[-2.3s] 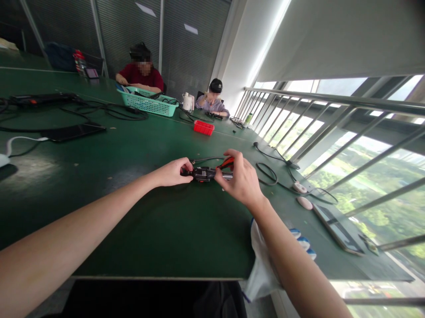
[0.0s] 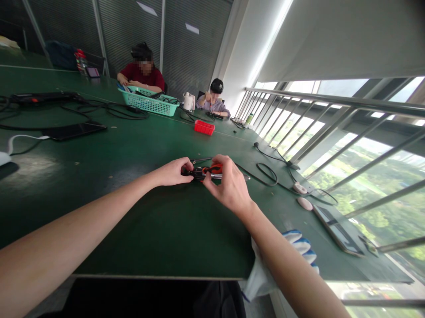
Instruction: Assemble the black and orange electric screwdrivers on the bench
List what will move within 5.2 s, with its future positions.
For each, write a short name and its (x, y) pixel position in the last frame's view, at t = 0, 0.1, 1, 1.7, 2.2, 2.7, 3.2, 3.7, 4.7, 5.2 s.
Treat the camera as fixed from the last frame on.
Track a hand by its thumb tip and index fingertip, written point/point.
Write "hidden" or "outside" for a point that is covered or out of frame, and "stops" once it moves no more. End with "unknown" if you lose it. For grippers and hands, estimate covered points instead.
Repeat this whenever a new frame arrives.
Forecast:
orange-handled manual screwdriver: (214, 169) (214, 169) (231, 163) (232, 162) (216, 169) (218, 169) (229, 166) (237, 161) (217, 168) (227, 164)
right hand: (208, 173)/(211, 163) (208, 173)/(212, 163) (223, 167)/(230, 158) (223, 165)/(230, 157) (209, 171)/(213, 161) (216, 170)/(216, 166) (223, 166)/(225, 164) (230, 161)/(236, 156) (209, 171)/(214, 162) (222, 166)/(225, 160)

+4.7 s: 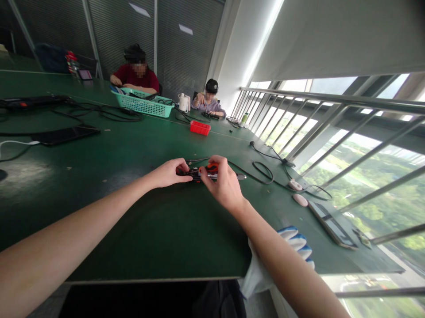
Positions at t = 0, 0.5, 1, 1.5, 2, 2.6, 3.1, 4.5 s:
black and orange corded electric screwdriver: (210, 176) (209, 175) (210, 175) (209, 174) (210, 175) (233, 174) (259, 175) (258, 181)
orange-handled manual screwdriver: (211, 169) (222, 164) (224, 165) (230, 160) (225, 164) (236, 173) (260, 172) (267, 149)
left hand: (193, 179)/(188, 173) (193, 179)/(187, 173) (193, 179)/(188, 173) (193, 179)/(187, 173) (197, 183)/(193, 170) (200, 183)/(196, 167) (196, 180)/(191, 167) (196, 179)/(192, 169)
right hand: (204, 171)/(208, 162) (217, 166)/(220, 160) (217, 167)/(221, 161) (223, 161)/(229, 155) (222, 169)/(222, 160) (226, 182)/(230, 172) (247, 176)/(254, 173) (259, 150)/(264, 146)

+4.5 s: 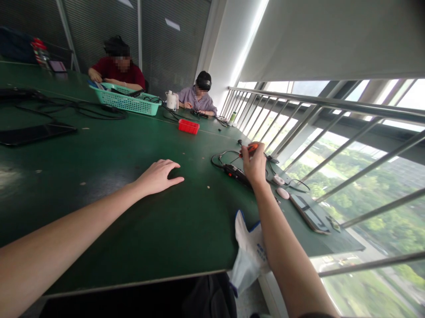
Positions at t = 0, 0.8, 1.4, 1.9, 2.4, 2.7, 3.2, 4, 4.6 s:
black and orange corded electric screwdriver: (246, 179) (246, 179) (246, 179) (247, 176) (259, 188) (259, 188) (259, 188) (258, 187) (261, 191)
orange-handled manual screwdriver: (252, 148) (246, 152) (250, 155) (248, 171) (257, 168) (226, 170) (202, 180) (256, 169) (235, 166)
black screwdriver housing cover: hidden hidden hidden hidden (250, 169) (224, 177) (186, 178) (226, 175) (227, 177)
left hand: (185, 178)/(181, 169) (184, 179)/(181, 169) (184, 178)/(181, 169) (183, 178)/(181, 167) (183, 179)/(180, 165) (185, 182)/(183, 164) (182, 189)/(182, 165) (175, 177)/(175, 176) (177, 191)/(180, 165)
right hand: (245, 148)/(249, 144) (241, 152)/(245, 146) (247, 152)/(246, 145) (236, 178)/(243, 173) (244, 174)/(254, 171) (215, 175)/(220, 167) (191, 189)/(192, 175) (249, 170)/(253, 174) (226, 166)/(231, 166)

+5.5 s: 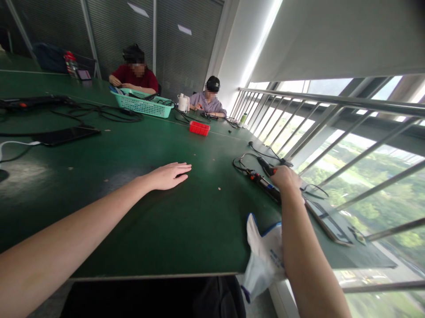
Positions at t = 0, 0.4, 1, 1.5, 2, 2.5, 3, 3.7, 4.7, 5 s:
black and orange corded electric screwdriver: (272, 190) (272, 189) (252, 180) (238, 172) (211, 175) (206, 174) (211, 172) (204, 173) (210, 172) (205, 175)
orange-handled manual screwdriver: (275, 171) (268, 175) (252, 174) (239, 172) (216, 176) (212, 178) (205, 181) (212, 177) (206, 183) (217, 173)
black screwdriver housing cover: (269, 170) (262, 179) hidden hidden hidden hidden hidden hidden hidden hidden
left hand: (189, 177)/(194, 171) (189, 178)/(194, 170) (188, 177)/(193, 170) (200, 182)/(206, 180) (195, 172)/(197, 165) (192, 175)/(196, 163) (193, 172)/(195, 163) (191, 180)/(196, 165) (192, 177)/(196, 165) (192, 181)/(198, 168)
right hand: (269, 177)/(271, 171) (260, 180)/(268, 180) unknown

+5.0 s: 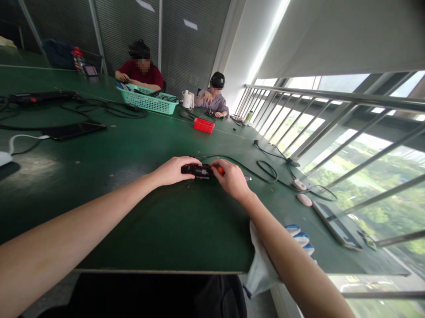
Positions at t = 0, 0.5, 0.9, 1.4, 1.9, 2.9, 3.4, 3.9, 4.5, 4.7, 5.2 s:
orange-handled manual screwdriver: (221, 170) (218, 174) (200, 188) (214, 173) (225, 159) (215, 167) (217, 167) (236, 165) (236, 159) (236, 157) (232, 161)
left hand: (196, 178)/(202, 165) (198, 178)/(203, 166) (193, 178)/(199, 166) (202, 167)/(202, 165) (194, 172)/(195, 171) (193, 173)/(192, 171) (194, 175)/(193, 171) (195, 170)/(192, 171) (196, 171)/(191, 171) (196, 171)/(191, 171) (194, 176)/(192, 171)
right hand: (214, 169)/(212, 168) (209, 172)/(206, 169) (194, 186)/(194, 185) (206, 170)/(202, 167) (219, 164)/(219, 155) (206, 170)/(212, 164) (210, 170)/(212, 160) (228, 164)/(233, 161) (227, 160)/(232, 153) (229, 158)/(235, 153) (223, 161)/(230, 155)

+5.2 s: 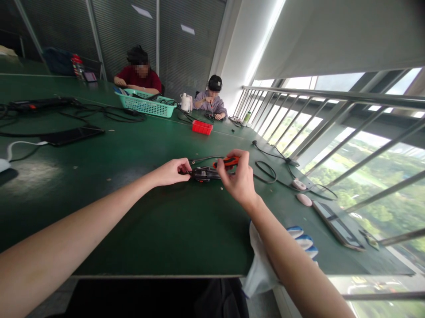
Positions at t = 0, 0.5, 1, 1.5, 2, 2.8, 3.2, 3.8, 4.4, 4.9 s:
orange-handled manual screwdriver: (228, 163) (212, 167) (211, 168) (230, 162) (229, 166) (226, 162) (226, 160) (229, 162) (210, 171) (210, 170)
right hand: (220, 163)/(227, 157) (206, 170)/(209, 164) (205, 172)/(209, 162) (222, 166)/(227, 160) (222, 168)/(225, 163) (221, 170)/(222, 156) (222, 164)/(224, 159) (224, 162)/(226, 151) (206, 171)/(206, 167) (207, 172)/(207, 165)

